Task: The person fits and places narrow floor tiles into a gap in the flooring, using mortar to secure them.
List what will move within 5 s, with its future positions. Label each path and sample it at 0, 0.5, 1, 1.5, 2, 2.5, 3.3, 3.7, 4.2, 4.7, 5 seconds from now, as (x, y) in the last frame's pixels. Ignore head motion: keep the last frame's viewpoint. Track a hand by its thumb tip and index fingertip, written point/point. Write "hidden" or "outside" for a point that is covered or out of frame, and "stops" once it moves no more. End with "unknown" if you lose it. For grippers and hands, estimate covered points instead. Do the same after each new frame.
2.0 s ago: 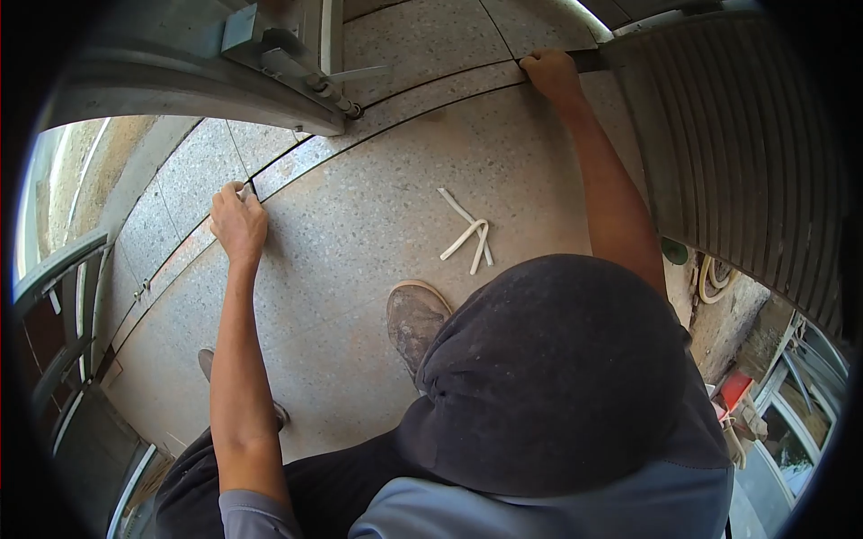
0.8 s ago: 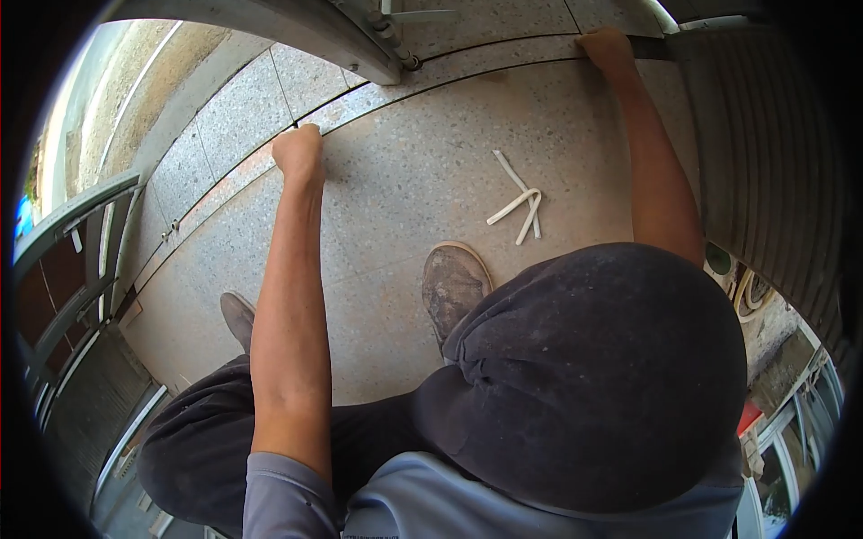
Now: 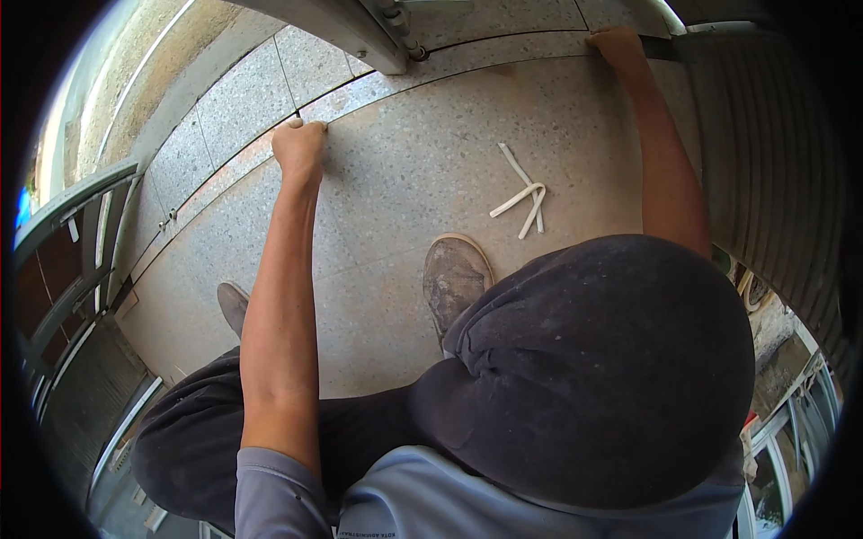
shorter narrow speckled tile strip: (224, 179) (224, 179) (219, 180) (214, 171) (201, 167) (193, 191) (215, 225) stops
left hand: (320, 123)/(318, 128) (307, 126)/(303, 124) (296, 128)/(276, 116) (280, 105)/(273, 99) (273, 95)/(264, 100) (292, 101)/(286, 109) (292, 187)/(281, 186) (298, 143)/(292, 130) (304, 124)/(303, 122) (309, 123)/(305, 127) (312, 128)/(306, 132)

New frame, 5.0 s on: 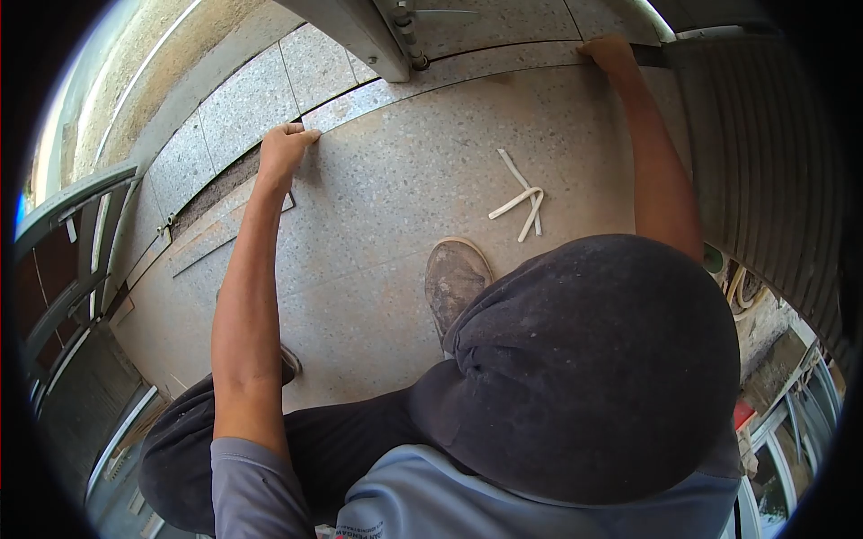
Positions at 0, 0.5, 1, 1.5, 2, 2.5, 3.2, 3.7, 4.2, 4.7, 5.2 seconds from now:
left hand: (316, 134)/(310, 137) (316, 133)/(312, 139) (309, 125)/(306, 131) (304, 115)/(298, 129) stops

